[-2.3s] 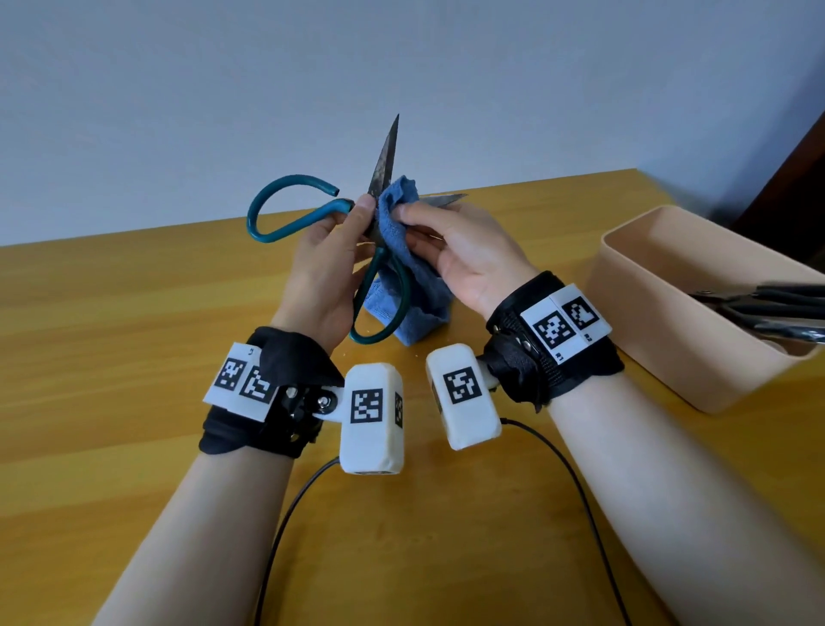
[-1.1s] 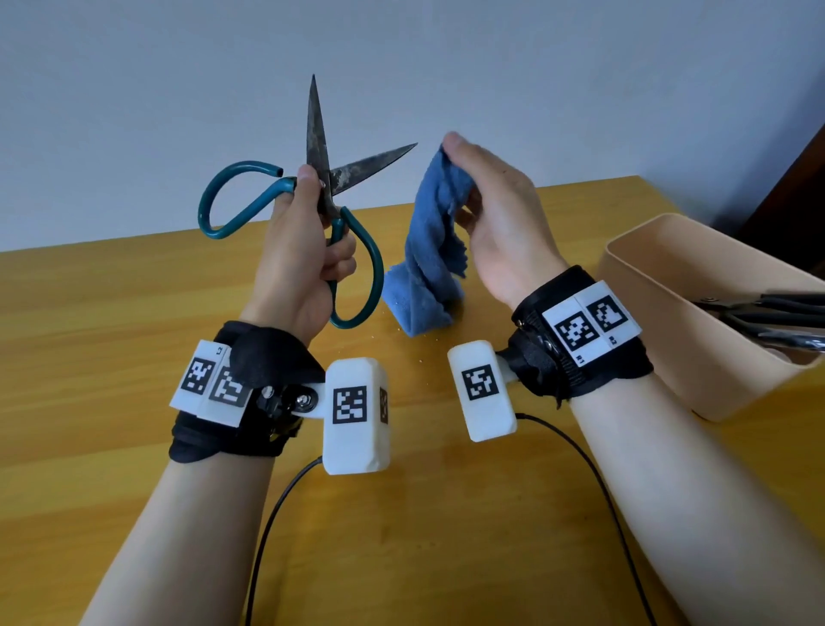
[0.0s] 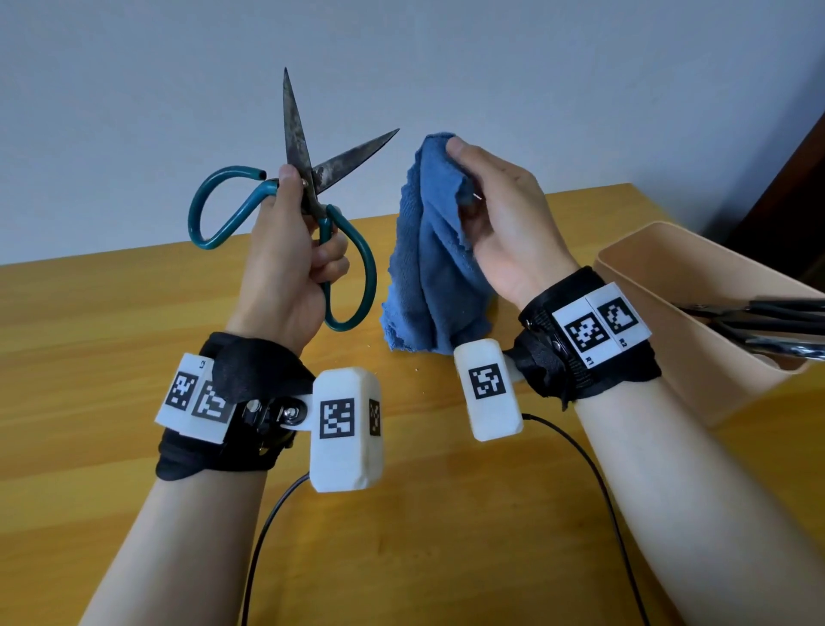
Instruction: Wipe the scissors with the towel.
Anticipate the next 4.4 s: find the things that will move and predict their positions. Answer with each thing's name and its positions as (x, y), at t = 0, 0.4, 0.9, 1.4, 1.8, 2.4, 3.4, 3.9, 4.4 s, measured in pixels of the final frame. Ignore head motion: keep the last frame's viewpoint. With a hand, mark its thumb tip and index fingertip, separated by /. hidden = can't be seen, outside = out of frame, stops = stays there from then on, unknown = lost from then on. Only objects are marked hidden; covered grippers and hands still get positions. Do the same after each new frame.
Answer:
teal-handled scissors: (307, 187) (323, 194) (327, 198) (365, 203) (370, 202) (370, 199) (352, 197) (347, 198) (353, 201)
blue towel: (432, 252) (414, 255) (414, 262) (420, 280) (421, 276) (419, 265) (416, 265) (419, 266) (425, 272)
left hand: (289, 171)/(313, 203) (309, 177)/(329, 207) (311, 180)/(328, 211) (354, 187)/(362, 215) (358, 187)/(365, 217) (356, 180)/(362, 214) (335, 178)/(349, 203) (330, 179)/(344, 205) (339, 184)/(345, 210)
right hand: (446, 154)/(433, 170) (420, 173)/(411, 178) (414, 201)/(401, 182) (391, 207)/(385, 211) (397, 211)/(391, 217) (407, 197)/(393, 204) (422, 201)/(420, 163) (428, 191)/(433, 157) (431, 193)/(432, 173)

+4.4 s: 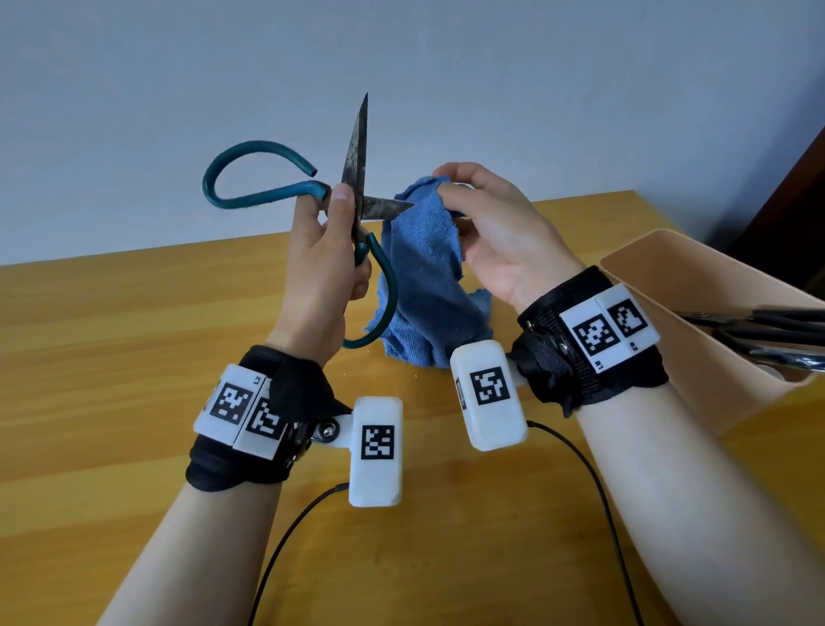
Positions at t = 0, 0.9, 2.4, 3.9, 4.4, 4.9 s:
teal-handled scissors: (355, 207) (312, 208) (357, 212) (316, 217) (314, 216) (326, 220)
blue towel: (425, 278) (424, 271) (406, 300) (390, 305) (390, 303) (412, 284)
left hand: (340, 189)/(346, 215) (296, 183)/(303, 204) (350, 203)/(359, 221) (302, 192)/(309, 208) (300, 189)/(307, 206) (310, 192)/(313, 213)
right hand: (433, 199)/(433, 179) (430, 202)/(426, 184) (376, 255)/(382, 250) (370, 277)/(372, 268) (360, 267)/(382, 271) (412, 218)/(407, 217)

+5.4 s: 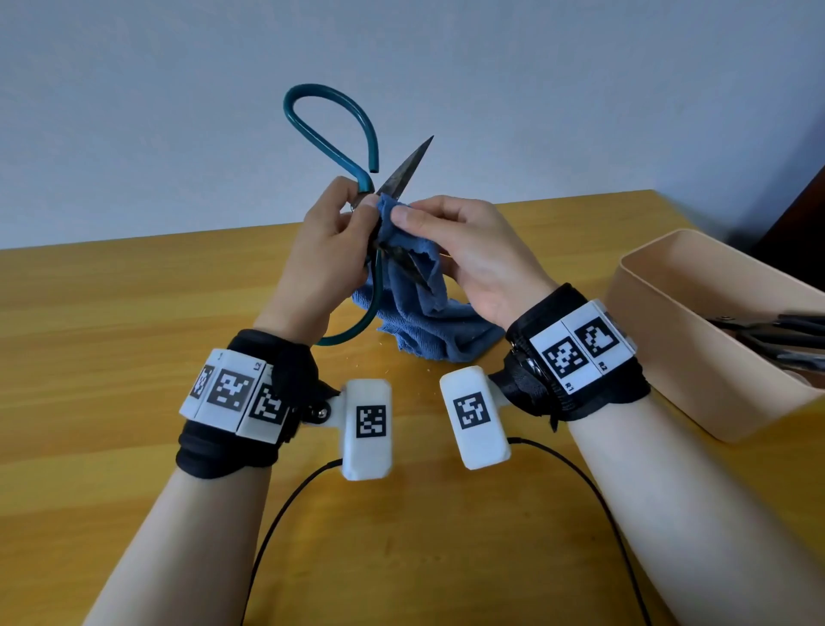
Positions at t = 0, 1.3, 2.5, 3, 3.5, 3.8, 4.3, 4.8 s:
teal-handled scissors: (376, 209) (386, 217) (389, 213) (395, 213) (382, 216) (390, 214) (353, 215) (346, 213)
blue towel: (419, 294) (420, 303) (418, 299) (423, 299) (416, 296) (420, 297) (405, 300) (403, 302)
left hand: (372, 192)/(373, 217) (378, 198)/(381, 221) (378, 198)/(388, 217) (381, 202)/(393, 220) (369, 197)/(382, 215) (376, 197)/(389, 215) (339, 189)/(349, 204) (331, 187)/(342, 203)
right hand: (401, 218)/(398, 222) (401, 260)/(414, 248) (392, 234)/(415, 223) (394, 242)/(414, 228) (394, 248)/(409, 229) (394, 243)/(411, 229) (380, 257)/(392, 238) (374, 262)/(390, 242)

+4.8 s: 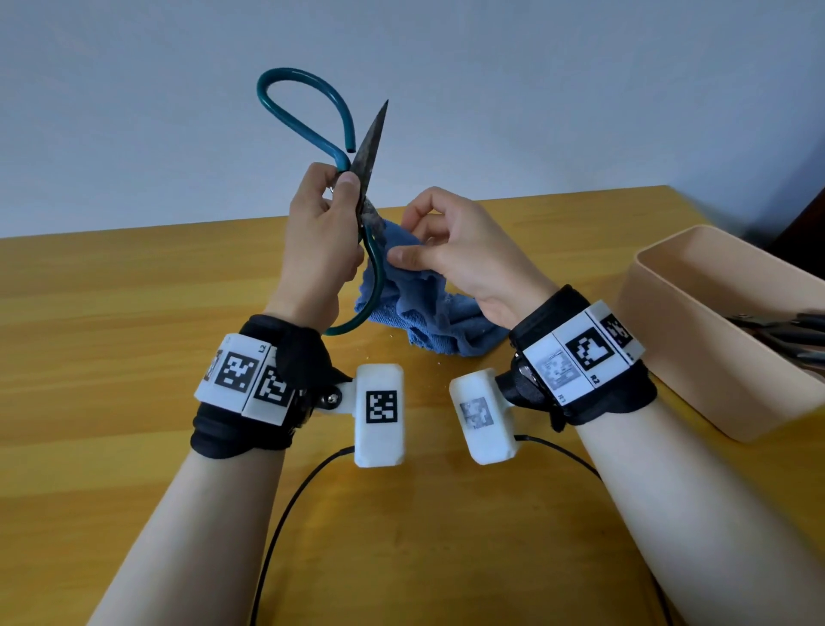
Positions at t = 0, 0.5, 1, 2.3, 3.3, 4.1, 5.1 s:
teal-handled scissors: (360, 204) (330, 198) (390, 212) (414, 227) (419, 231) (405, 239) (415, 256)
blue towel: (415, 294) (431, 308) (435, 283) (447, 272) (456, 259) (455, 264) (468, 257)
left hand: (345, 178)/(355, 193) (315, 173)/(325, 190) (384, 183)/(375, 208) (406, 202)/(396, 222) (415, 210)/(398, 231) (404, 208)/(394, 243) (416, 222)/(421, 233)
right hand: (387, 253)/(403, 234) (397, 283)/(405, 256) (412, 215)/(420, 200) (429, 203)/(462, 187) (465, 181)/(506, 174) (460, 191)/(478, 171) (465, 179)/(489, 160)

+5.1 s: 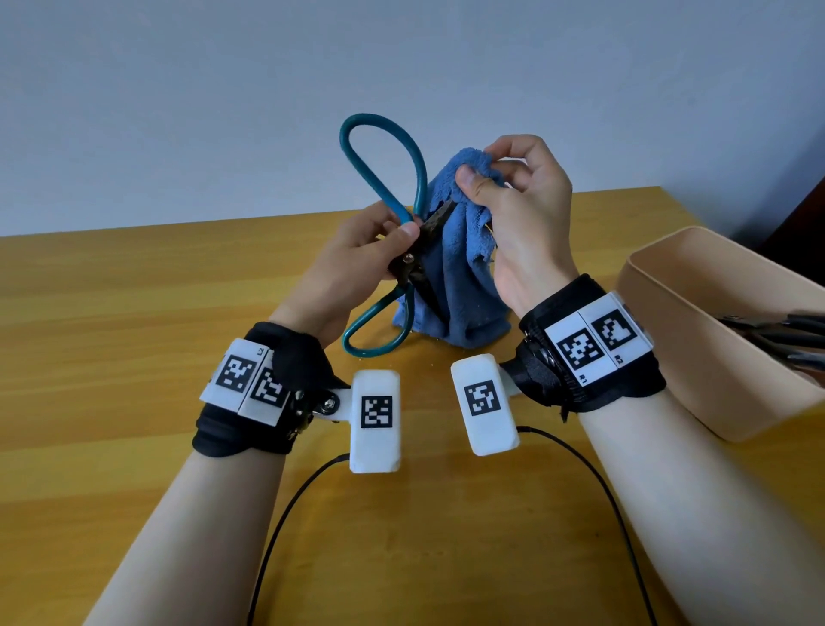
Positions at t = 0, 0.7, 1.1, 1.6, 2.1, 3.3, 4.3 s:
teal-handled scissors: (409, 257) (370, 231) (382, 236) (380, 238) (384, 242) (383, 239) (365, 230)
blue towel: (462, 258) (442, 268) (436, 263) (437, 294) (436, 300) (433, 298) (440, 293)
left hand: (409, 222)/(414, 234) (364, 194)/(358, 220) (384, 202)/(368, 228) (387, 203)/(371, 228) (393, 207)/(375, 230) (394, 199)/(372, 222) (375, 187)/(357, 213)
right hand: (459, 180)/(482, 161) (454, 189)/(460, 177) (431, 177)/(434, 174) (399, 239)/(407, 227) (400, 246)/(399, 246) (397, 232)/(399, 242) (409, 215)/(408, 231)

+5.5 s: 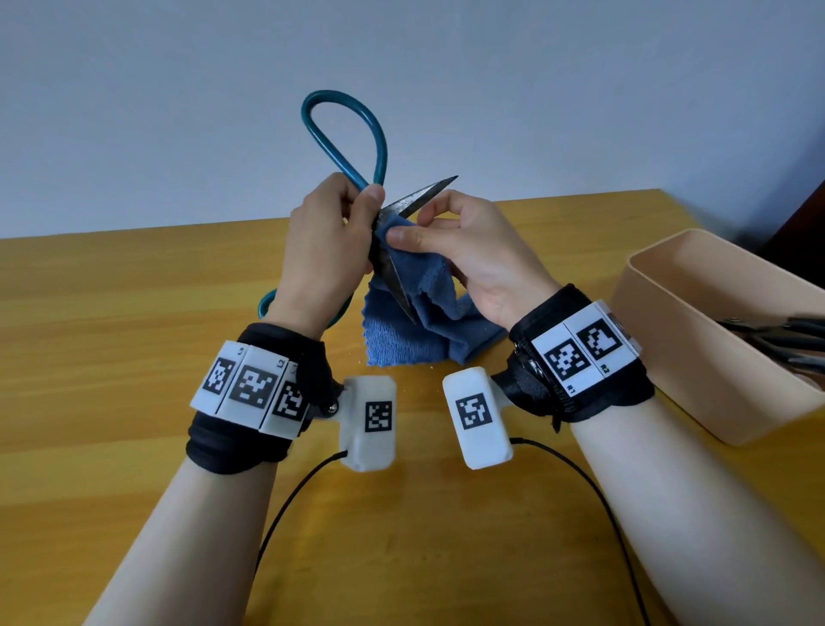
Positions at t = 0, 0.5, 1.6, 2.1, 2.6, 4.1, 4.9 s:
teal-handled scissors: (378, 227) (380, 229) (379, 226) (376, 226) (375, 223) (378, 234) (383, 244)
blue towel: (423, 297) (427, 289) (425, 287) (451, 259) (421, 286) (447, 254) (455, 285)
left hand: (374, 179)/(363, 216) (378, 181)/(371, 220) (385, 176)/(371, 217) (376, 175)/(360, 216) (371, 172)/(364, 205) (383, 192)/(362, 214) (398, 203)/(373, 219)
right hand: (392, 234)/(423, 218) (397, 222)/(442, 206) (397, 216)/(447, 199) (460, 169)/(510, 174) (412, 215)/(437, 202) (435, 176)/(438, 168) (416, 231)/(426, 210)

